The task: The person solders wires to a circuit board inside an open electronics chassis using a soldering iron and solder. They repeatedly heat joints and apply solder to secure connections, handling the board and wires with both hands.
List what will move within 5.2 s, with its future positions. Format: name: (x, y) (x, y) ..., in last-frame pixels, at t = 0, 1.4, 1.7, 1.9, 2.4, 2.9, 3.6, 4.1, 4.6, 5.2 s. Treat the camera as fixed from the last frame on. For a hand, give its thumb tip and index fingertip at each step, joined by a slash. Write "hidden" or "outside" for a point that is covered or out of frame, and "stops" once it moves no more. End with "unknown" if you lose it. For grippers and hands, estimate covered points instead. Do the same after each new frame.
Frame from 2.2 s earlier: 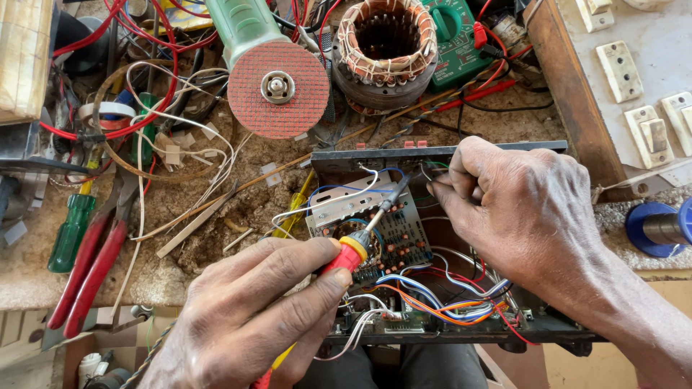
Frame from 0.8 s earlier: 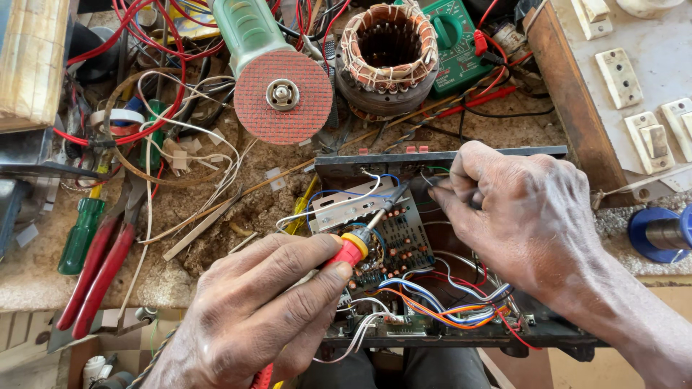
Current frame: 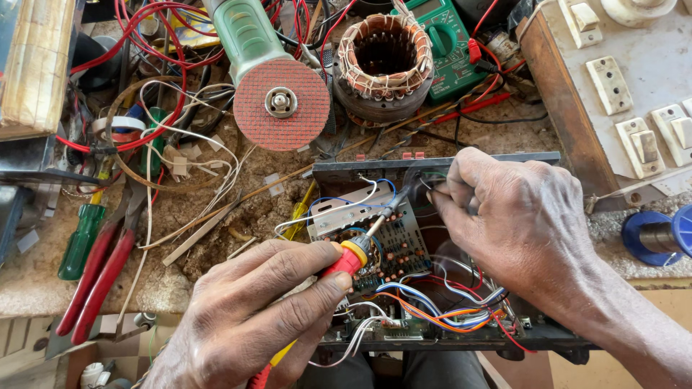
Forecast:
red and yellow soldering iron: (353, 253) (354, 252) (336, 268) (326, 283) (314, 324) outside outside outside outside outside
left hand: (333, 299)/(344, 270) (321, 321)/(342, 274) (321, 320)/(325, 294) (310, 330)/(309, 309) (298, 372)/(287, 348) outside outside outside outside outside
right hand: (438, 198)/(463, 199) (437, 194)/(467, 199) (439, 195)/(464, 198) (435, 197)/(464, 199) (435, 199)/(463, 199) (435, 192)/(465, 198) (440, 194)/(465, 182) (442, 214)/(473, 205) (448, 238)/(496, 234) outside

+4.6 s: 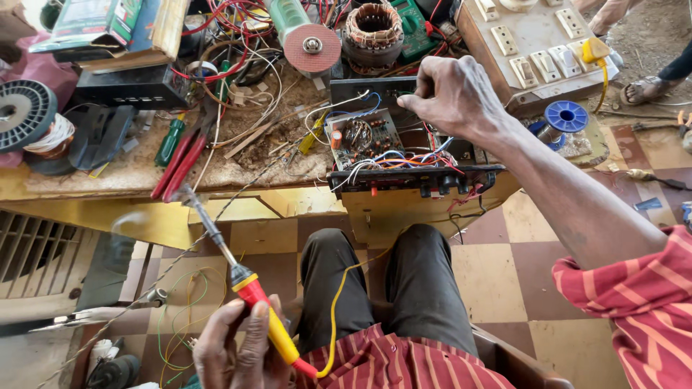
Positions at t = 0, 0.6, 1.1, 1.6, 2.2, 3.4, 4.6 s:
red and yellow soldering iron: (245, 284) (402, 262) (456, 272) (479, 300) (578, 305) outside hidden
left hand: (277, 303)/(258, 301) (422, 309)/(424, 289) (450, 333)/(461, 301) (418, 270)/(419, 262) (551, 172)/(571, 153) (634, 210)/(635, 198) (532, 275)/(521, 271)
right hand: (404, 102)/(429, 98) (423, 327)/(396, 300) (439, 327)/(423, 297) (467, 336)/(460, 312) (553, 323)/(543, 312) (689, 364)/(673, 364) (580, 275)/(537, 278)

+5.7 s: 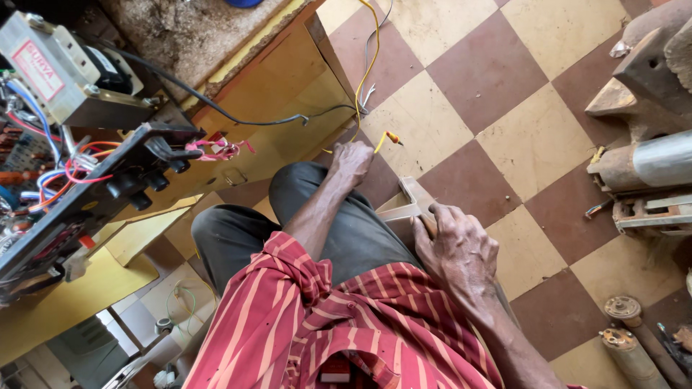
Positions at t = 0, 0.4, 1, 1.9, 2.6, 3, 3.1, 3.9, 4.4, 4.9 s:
red and yellow soldering iron: (391, 137) (376, 151) (362, 138) hidden hidden hidden hidden hidden hidden hidden
open black electronics chassis: (54, 151) (54, 151) (54, 151) (54, 151) (54, 151) (54, 151) (25, 115) (9, 107) (13, 99) (72, 104)
left hand: (365, 158)/(369, 159) (349, 161)/(356, 158) (347, 160)/(350, 156) (60, 352)/(59, 333) outside outside outside outside outside outside
right hand: (413, 222)/(434, 208) (412, 220)/(433, 210) (409, 220)/(435, 206) (369, 212)/(386, 194) (217, 114)/(221, 91) (49, 36)/outside (51, 47)/outside outside outside (57, 41)/outside

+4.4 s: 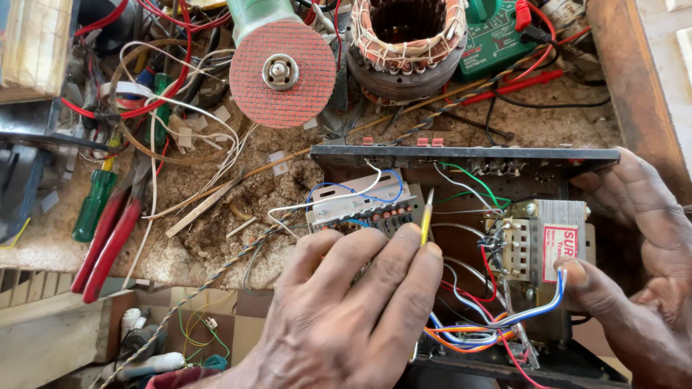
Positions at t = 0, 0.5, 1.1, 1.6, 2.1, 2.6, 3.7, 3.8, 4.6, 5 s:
yellow tester screwdriver: (426, 225) (429, 196) (425, 193) (422, 192) (418, 195) (392, 219) (383, 131) (379, 138) (396, 177) (388, 154)
left hand: (404, 312)/(422, 253) (419, 262)/(435, 208) (406, 260)/(427, 210) (395, 266)/(422, 212) (396, 262)/(422, 213) (417, 219)/(424, 190) (433, 146)/(415, 155) (430, 147)/(412, 158) (408, 179)/(387, 184) (409, 189)/(392, 186)
right hand: (539, 258)/(586, 150) (549, 253)/(614, 150) (551, 254)/(620, 149) (544, 255)/(612, 146) (544, 255)/(619, 144) (549, 256)/(623, 150) (559, 260)/(626, 151) (560, 262)/(625, 151) (563, 266)/(622, 156) (562, 266)/(621, 157)

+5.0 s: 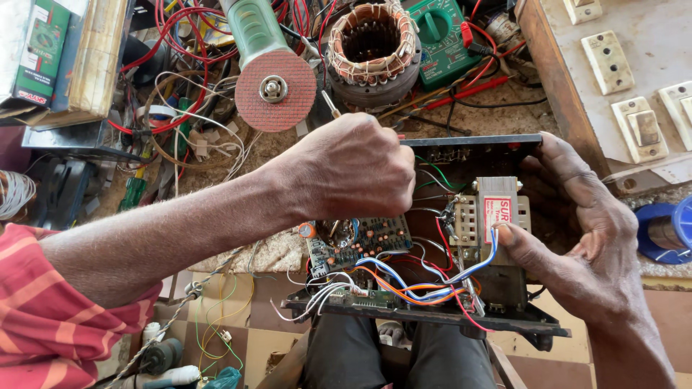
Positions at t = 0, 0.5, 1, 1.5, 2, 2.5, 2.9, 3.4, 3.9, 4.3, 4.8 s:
open black electronics chassis: (425, 230) (425, 229) (426, 232) (427, 234) (424, 232) (409, 239) (398, 259) stops
yellow tester screwdriver: (362, 151) (359, 152) (352, 162) (370, 153) (374, 141) (355, 140) (242, 227) (159, 370) (210, 337) (259, 209) (238, 230)
left hand: (378, 178)/(363, 175) (390, 178)/(376, 172) (380, 178)/(385, 126) (383, 162)/(379, 138) (383, 161)/(372, 136) (397, 179)/(381, 145) (300, 263)/(280, 222) outside/(171, 378) outside/(154, 380) (243, 258)/(241, 240) (211, 348)/(217, 330)
right hand: (502, 232)/(548, 141) (500, 232)/(547, 142) (500, 231)/(549, 139) (501, 230)/(550, 138) (499, 232)/(547, 137) (509, 240)/(557, 151) outside outside outside outside outside

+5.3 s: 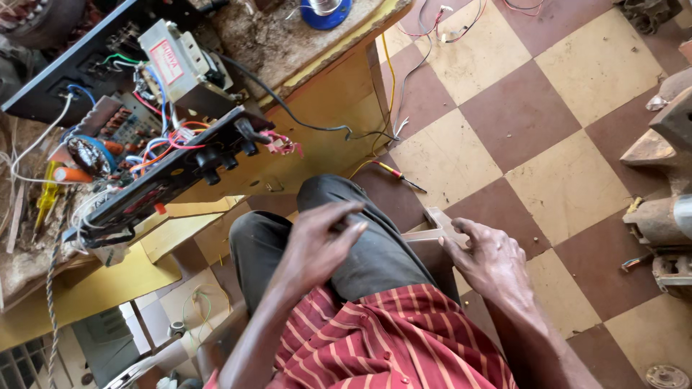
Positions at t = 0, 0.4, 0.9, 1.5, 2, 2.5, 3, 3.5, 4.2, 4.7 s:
red and yellow soldering iron: (398, 175) (398, 175) (398, 175) (423, 170) (462, 203) (452, 186) (440, 192) (428, 197) (485, 166) (427, 176)
left hand: (364, 222)/(363, 200) (452, 99)/(395, 69) (453, 74)/(444, 80) (440, 115)/(449, 127) (417, 119)/(447, 137) (380, 188)/(383, 182) (544, 163)/(522, 195) (501, 189)/(508, 179) (392, 377)/(410, 354) (397, 306)/(381, 240)
right hand: (443, 241)/(455, 221) (454, 226)/(469, 213) (459, 220)/(470, 209) (455, 238)/(467, 221) (467, 179)/(502, 165) (588, 180)/(558, 198) (434, 288)/(468, 295) (504, 285)/(491, 242) (498, 183)/(480, 192) (429, 335)/(395, 334)

